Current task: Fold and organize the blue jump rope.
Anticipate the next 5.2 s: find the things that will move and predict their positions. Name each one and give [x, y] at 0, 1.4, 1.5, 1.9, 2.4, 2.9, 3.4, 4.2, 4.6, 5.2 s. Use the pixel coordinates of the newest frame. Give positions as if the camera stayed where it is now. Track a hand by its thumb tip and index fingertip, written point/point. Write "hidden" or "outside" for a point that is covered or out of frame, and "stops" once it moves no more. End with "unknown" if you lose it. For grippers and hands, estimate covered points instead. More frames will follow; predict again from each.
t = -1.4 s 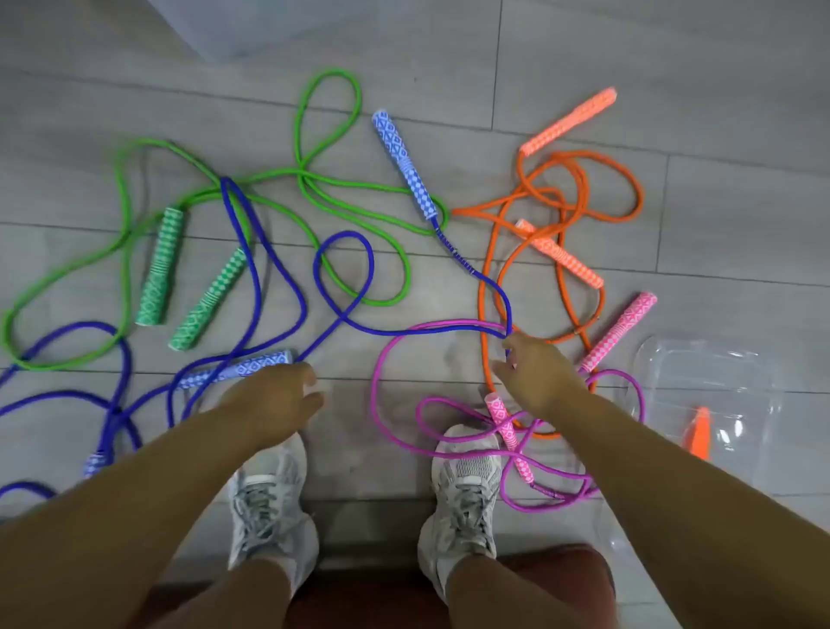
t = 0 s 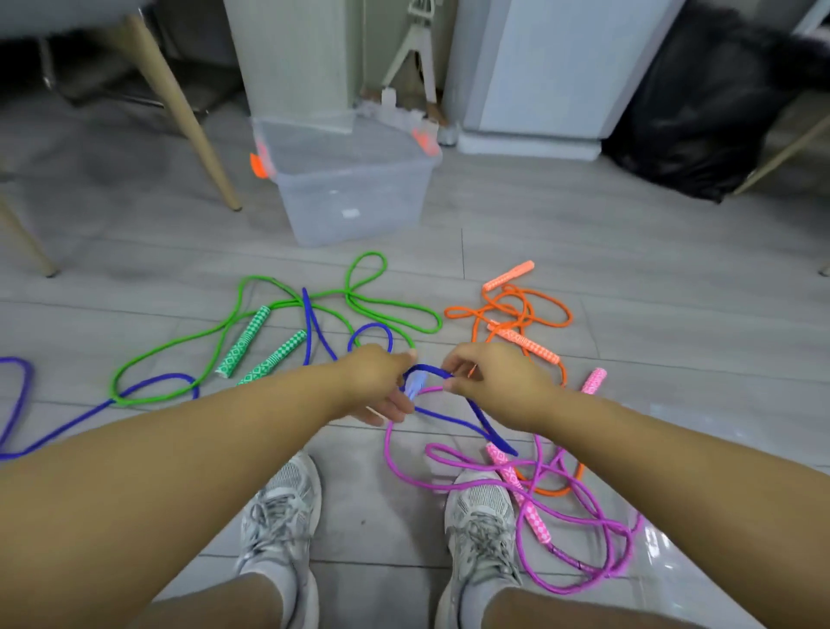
blue jump rope: [434, 376] [437, 239] [434, 247] [401, 307] [397, 310] [376, 352] [290, 329] [320, 380] [338, 399] [242, 380]
left hand: [418, 357]/[411, 387] [313, 285]/[313, 264] [311, 256]/[303, 266] [282, 247]/[275, 286] [264, 178]/[353, 162] [354, 226]/[384, 254] [104, 151]/[144, 196] [360, 275]/[363, 289] [373, 274]/[394, 312] [229, 170]/[288, 255]
right hand: [444, 380]/[440, 372] [526, 315]/[495, 318] [486, 330]/[460, 324] [401, 388]/[386, 390] [399, 369]/[396, 422] [370, 394]/[352, 436] [484, 411]/[494, 442] [424, 305]/[419, 329] [433, 266]/[419, 284] [489, 373]/[488, 381]

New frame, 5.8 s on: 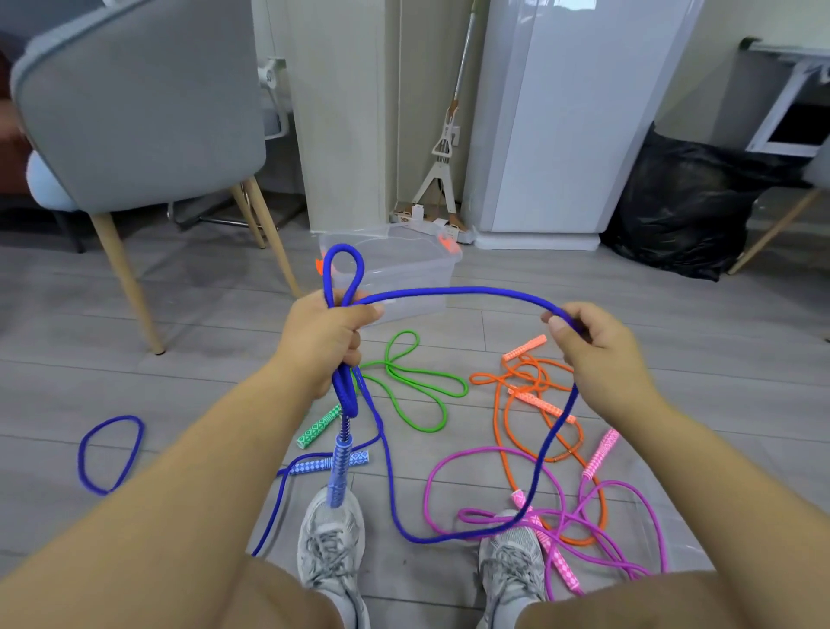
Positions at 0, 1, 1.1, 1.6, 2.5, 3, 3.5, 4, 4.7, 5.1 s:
blue jump rope: [345, 374] [400, 361] [398, 362] [351, 343] [408, 369] [403, 383] [347, 367] [398, 360] [367, 357] [338, 351]
left hand: [379, 307]/[362, 307] [413, 305]/[421, 315] [406, 302]/[417, 313] [321, 279]/[338, 290] [407, 329]/[429, 348] [424, 315]/[428, 346] [386, 316]/[361, 319] [413, 311]/[422, 329] [378, 308]/[394, 312] [345, 307]/[347, 328]
right hand: [552, 315]/[540, 320] [436, 361]/[423, 348] [438, 362]/[430, 357] [520, 383]/[527, 400] [438, 330]/[425, 349] [445, 332]/[454, 348] [525, 338]/[506, 334] [436, 350]/[445, 352] [466, 396]/[467, 402] [517, 390]/[514, 395]

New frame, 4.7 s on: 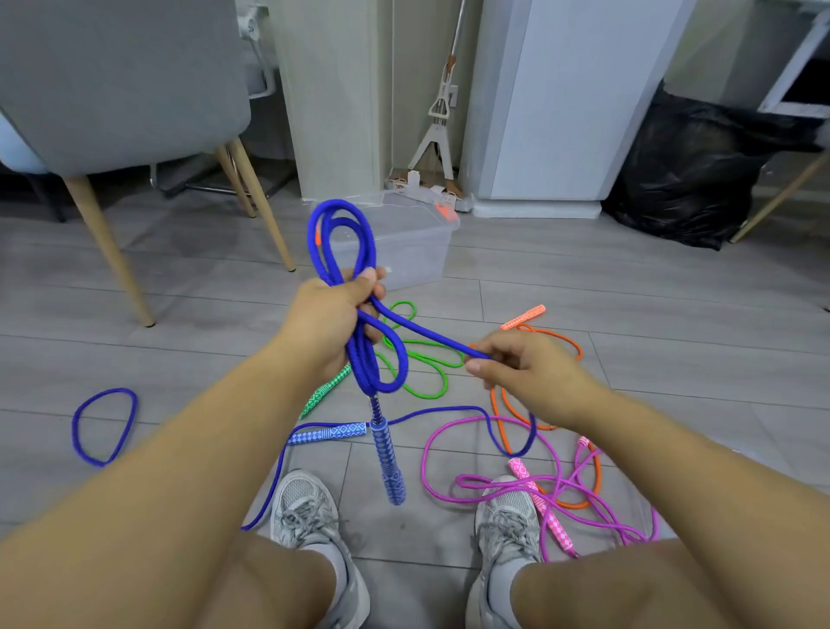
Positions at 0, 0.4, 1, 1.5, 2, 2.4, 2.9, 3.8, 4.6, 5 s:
blue jump rope: [361, 324] [331, 318] [392, 353] [392, 349] [350, 343] [391, 344] [399, 341] [328, 308] [333, 318] [391, 353]
left hand: [372, 272]/[389, 276] [337, 272]/[339, 294] [413, 312]/[417, 330] [407, 307]/[397, 329] [396, 309]/[369, 325] [412, 301]/[410, 325] [430, 304]/[419, 323] [327, 260]/[338, 282] [342, 276]/[342, 306] [408, 315]/[412, 334]
right hand: [465, 364]/[466, 371] [517, 358]/[514, 363] [425, 324]/[422, 342] [450, 333]/[455, 344] [530, 317]/[520, 318] [461, 306]/[451, 291] [427, 337]/[418, 341] [478, 366]/[496, 395] [516, 327]/[511, 333] [428, 315]/[424, 331]

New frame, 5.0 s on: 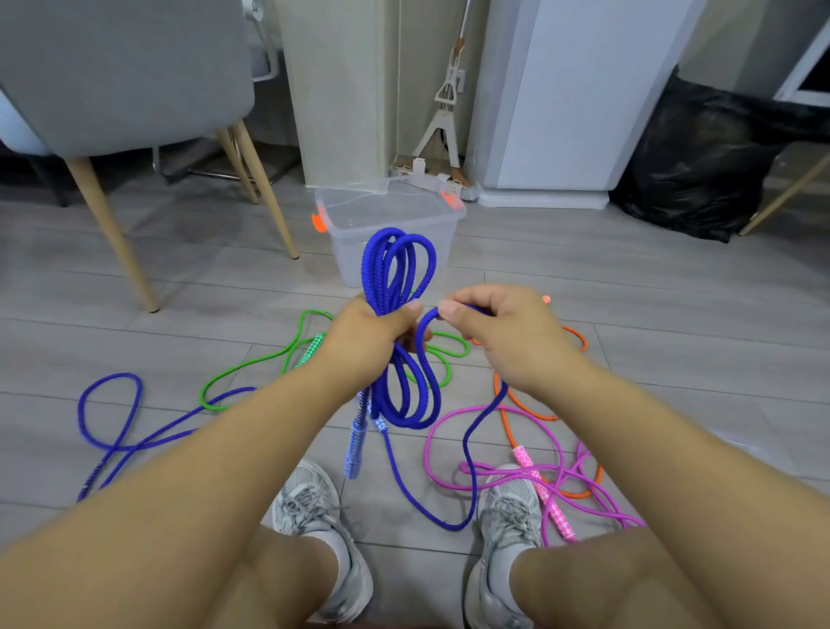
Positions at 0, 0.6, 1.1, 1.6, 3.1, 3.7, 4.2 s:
blue jump rope: [398, 340] [417, 342] [417, 343] [343, 305] [342, 310] [387, 340] [410, 349]
left hand: [416, 302]/[420, 321] [441, 291]/[445, 325] [451, 328]/[428, 336] [364, 265]/[348, 286] [345, 273]/[350, 294] [405, 311]/[400, 314] [429, 308]/[435, 339]
right hand: [437, 302]/[433, 318] [448, 287]/[447, 303] [462, 277]/[461, 286] [520, 313]/[504, 311] [518, 380]/[520, 398] [436, 335]/[441, 366] [431, 310]/[450, 348]

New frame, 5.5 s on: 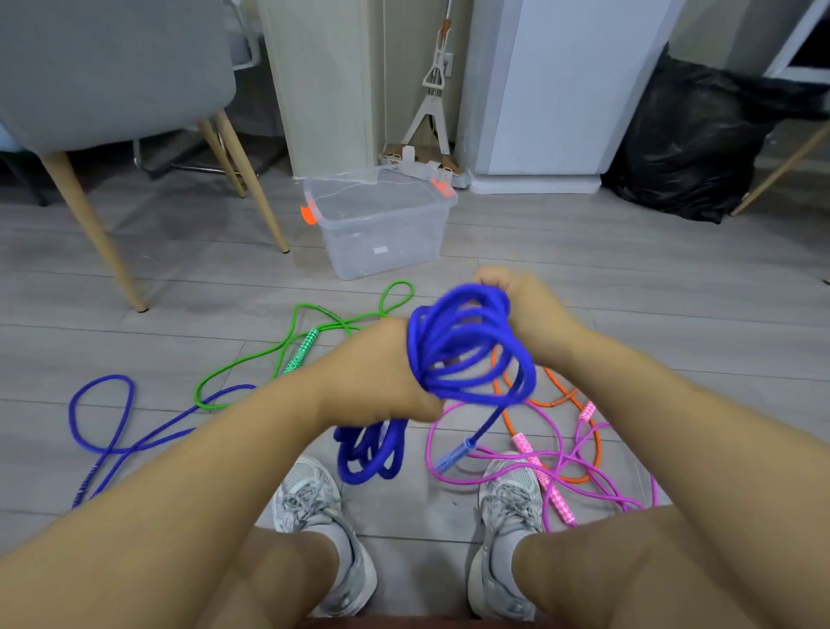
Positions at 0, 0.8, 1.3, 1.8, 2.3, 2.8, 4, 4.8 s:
blue jump rope: [425, 366] [366, 323] [402, 367] [423, 348] [377, 317] [383, 347] [366, 311] [423, 354]
left hand: [427, 400]/[419, 380] [412, 304]/[371, 309] [455, 398]/[417, 368] [459, 379]/[466, 317] [404, 300]/[391, 304] [445, 312]/[391, 339] [386, 286]/[365, 302] [463, 387]/[449, 359]
right hand: [446, 320]/[465, 310] [441, 357]/[442, 367] [436, 311]/[427, 317] [469, 327]/[471, 338] [421, 360]/[427, 384] [438, 318]/[435, 334] [407, 351]/[401, 379] [454, 319]/[463, 316]

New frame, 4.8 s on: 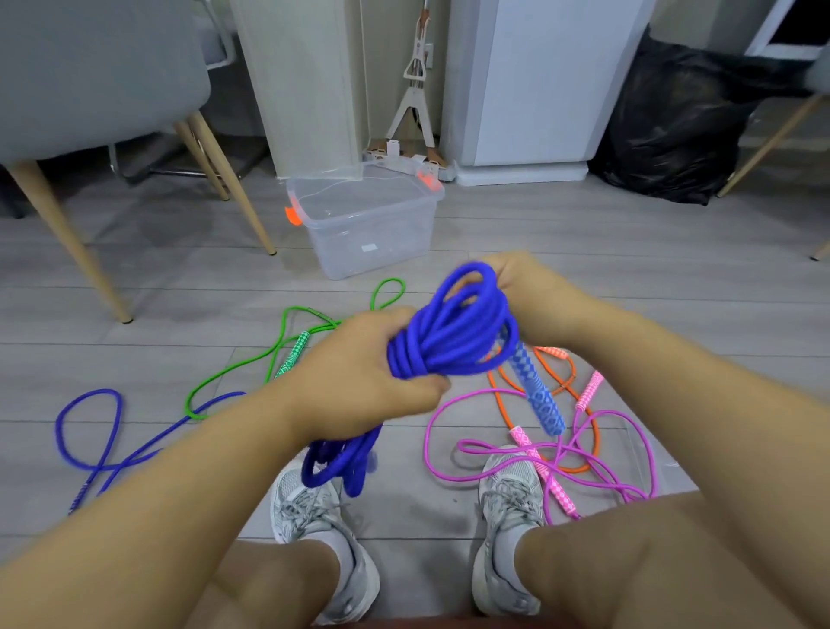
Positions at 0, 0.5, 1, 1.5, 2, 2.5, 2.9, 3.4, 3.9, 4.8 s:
blue jump rope: [411, 357] [382, 316] [390, 332] [399, 333] [412, 323] [404, 328] [428, 301] [435, 295] [441, 289] [443, 294]
left hand: [453, 390]/[439, 361] [374, 242]/[380, 285] [410, 309]/[408, 305] [431, 351]/[427, 312] [439, 337]/[438, 296] [426, 341]/[426, 312] [446, 355]/[424, 315] [417, 339]/[402, 333] [432, 346]/[421, 329] [427, 328]/[419, 320]
right hand: [442, 318]/[451, 315] [411, 284]/[463, 332] [408, 282]/[456, 333] [396, 292]/[396, 296] [403, 283]/[400, 288] [389, 312]/[386, 291] [413, 261]/[420, 266] [431, 249]/[441, 262] [443, 242]/[460, 268] [443, 249]/[465, 280]

